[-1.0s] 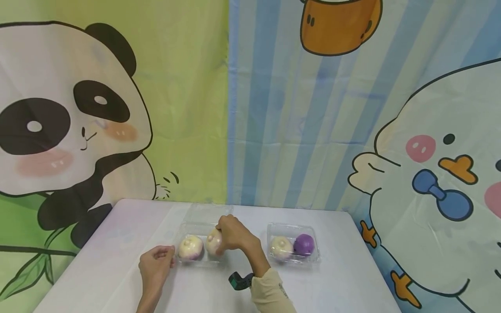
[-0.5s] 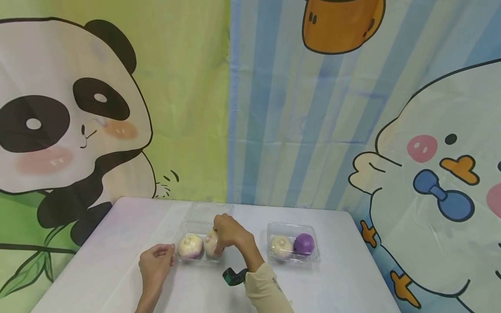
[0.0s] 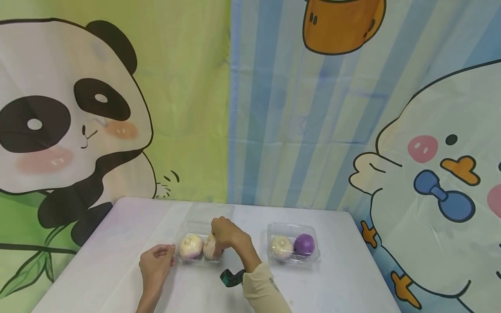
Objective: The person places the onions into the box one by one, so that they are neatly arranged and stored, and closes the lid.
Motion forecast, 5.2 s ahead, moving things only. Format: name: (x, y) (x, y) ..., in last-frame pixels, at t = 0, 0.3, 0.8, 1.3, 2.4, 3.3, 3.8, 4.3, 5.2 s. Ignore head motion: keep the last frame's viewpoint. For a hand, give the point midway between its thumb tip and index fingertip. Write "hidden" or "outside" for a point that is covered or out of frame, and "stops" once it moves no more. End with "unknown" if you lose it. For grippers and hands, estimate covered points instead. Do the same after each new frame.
right hand: (212, 252) (211, 250) (212, 252) (212, 252) (210, 248) (208, 226) (219, 216) (228, 216) (230, 218)

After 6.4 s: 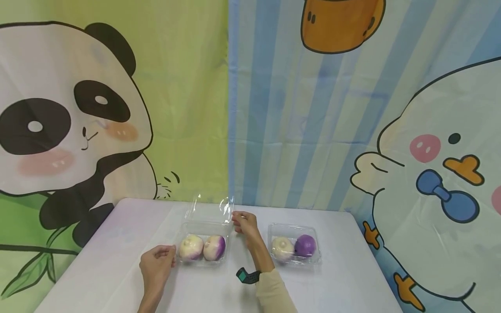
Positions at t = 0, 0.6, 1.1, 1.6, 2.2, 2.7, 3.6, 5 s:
right hand: (231, 216) (232, 214) (234, 212) (232, 212) (229, 216) (228, 219) (226, 226) (226, 230)

